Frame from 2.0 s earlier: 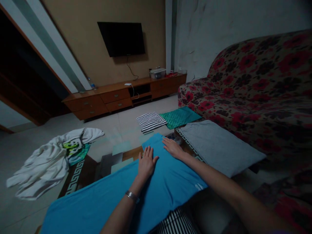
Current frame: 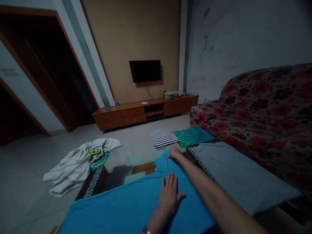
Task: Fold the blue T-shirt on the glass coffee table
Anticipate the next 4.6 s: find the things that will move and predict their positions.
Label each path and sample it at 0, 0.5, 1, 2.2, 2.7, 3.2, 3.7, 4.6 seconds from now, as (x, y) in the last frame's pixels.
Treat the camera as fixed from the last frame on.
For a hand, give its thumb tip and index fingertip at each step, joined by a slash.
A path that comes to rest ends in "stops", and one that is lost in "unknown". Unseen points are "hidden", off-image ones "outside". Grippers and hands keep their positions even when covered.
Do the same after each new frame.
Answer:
blue T-shirt: (141, 208) (137, 213) (130, 225) (132, 219) (135, 219) (134, 221) (135, 221) (156, 225)
right hand: (167, 155)/(169, 150) (164, 150)/(164, 147) (193, 211)/(185, 210) (197, 180)/(192, 175) (189, 207)/(184, 201) (188, 204)/(188, 206) (190, 192)/(186, 190) (188, 209)/(182, 198)

